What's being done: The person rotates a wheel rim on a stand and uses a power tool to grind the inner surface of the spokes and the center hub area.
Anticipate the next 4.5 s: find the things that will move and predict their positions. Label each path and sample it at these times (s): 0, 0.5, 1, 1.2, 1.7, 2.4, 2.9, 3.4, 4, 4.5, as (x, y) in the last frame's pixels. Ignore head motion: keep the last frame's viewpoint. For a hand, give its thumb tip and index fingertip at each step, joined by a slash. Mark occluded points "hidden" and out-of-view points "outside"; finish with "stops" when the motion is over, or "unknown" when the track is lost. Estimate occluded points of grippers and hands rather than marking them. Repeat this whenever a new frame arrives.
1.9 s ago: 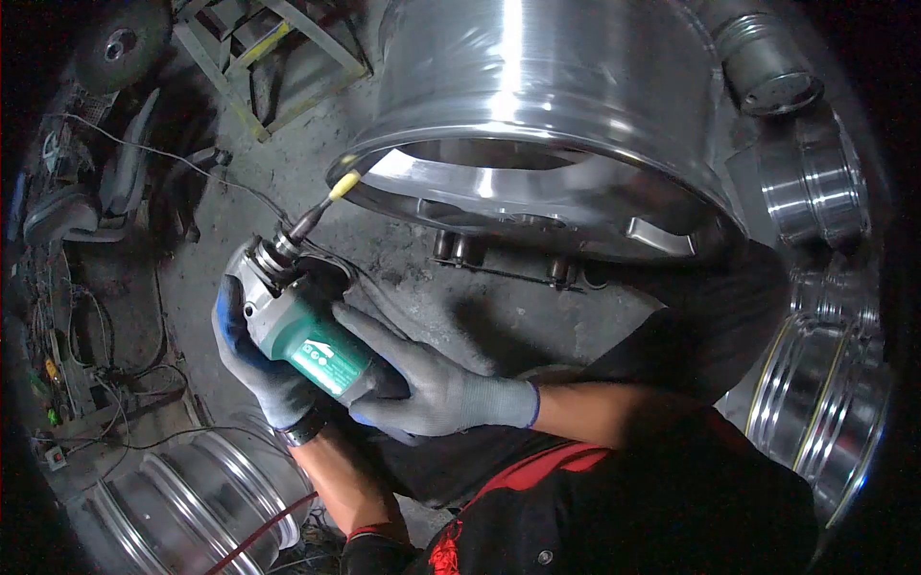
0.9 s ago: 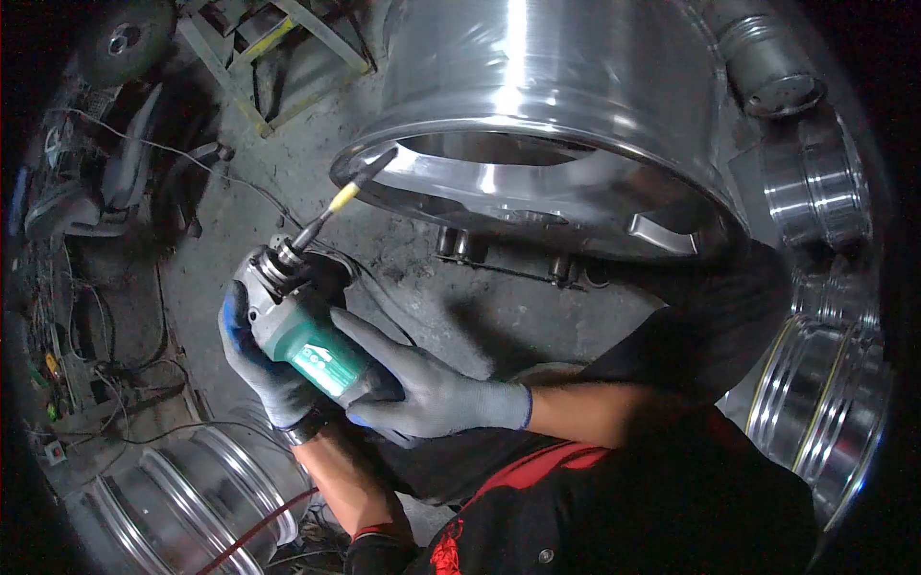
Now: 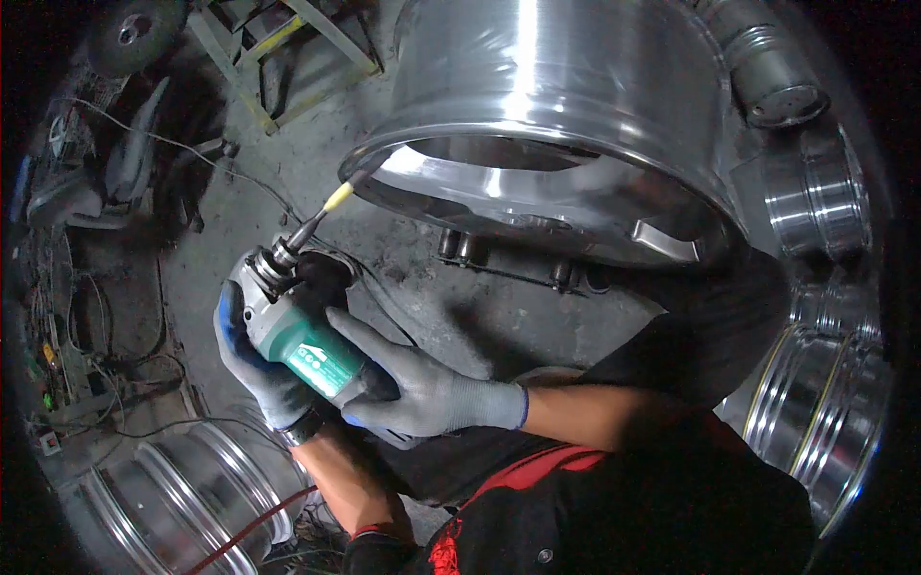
green angle grinder with sanding bit: (295, 332) (300, 327) (304, 318) (298, 327) (301, 323) (306, 323) (301, 322) (300, 327) (294, 325) (311, 321)
left hand: (225, 291)/(256, 256) (225, 286)/(254, 254) (227, 273)/(259, 242) (224, 285)/(253, 252) (225, 278)/(259, 245) (227, 276)/(261, 245) (222, 275)/(256, 245) (223, 281)/(255, 250) (216, 274)/(251, 245) (233, 273)/(273, 246)
right hand: (355, 413)/(337, 310) (358, 407)/(341, 300) (361, 403)/(351, 297) (357, 406)/(341, 299) (362, 404)/(349, 298) (366, 406)/(354, 297) (361, 402)/(349, 295) (361, 407)/(345, 300) (353, 406)/(340, 296) (372, 404)/(356, 296)

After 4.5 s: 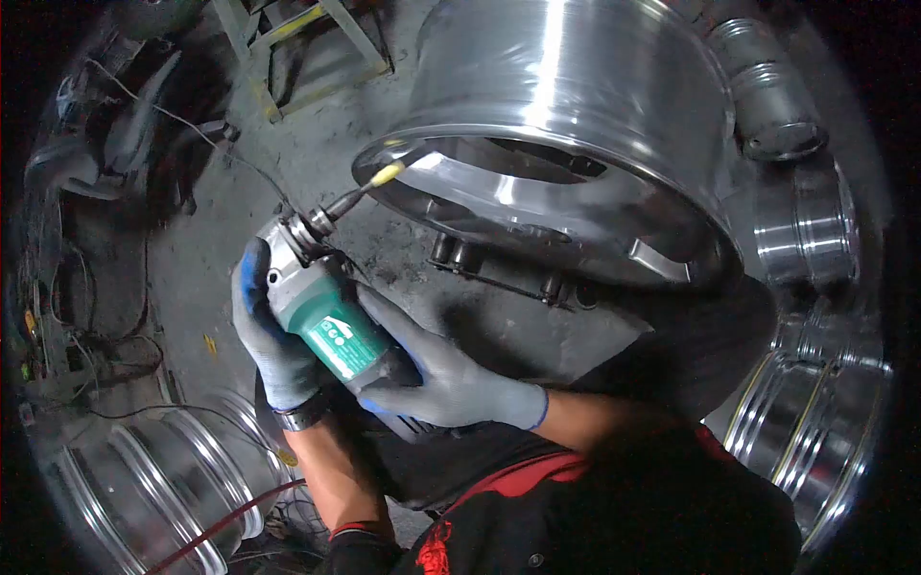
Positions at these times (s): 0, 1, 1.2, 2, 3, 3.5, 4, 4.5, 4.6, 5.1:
green angle grinder with sanding bit: (319, 306) (315, 315) (330, 315) (342, 325) (337, 329) (318, 329) (314, 327) (336, 325) (319, 323) (308, 317)
left hand: (244, 249)/(287, 226) (235, 257)/(284, 232) (255, 264)/(290, 241) (273, 273)/(313, 245) (267, 279)/(312, 250) (255, 280)/(297, 249) (246, 277)/(289, 246) (265, 268)/(316, 244) (251, 269)/(299, 242) (241, 262)/(286, 232)
right hand: (373, 395)/(366, 285) (374, 407)/(362, 293) (381, 402)/(381, 296) (394, 410)/(385, 300) (394, 410)/(379, 299) (382, 403)/(363, 297) (375, 403)/(360, 293) (387, 406)/(382, 296) (375, 406)/(365, 293) (361, 395)/(355, 283)

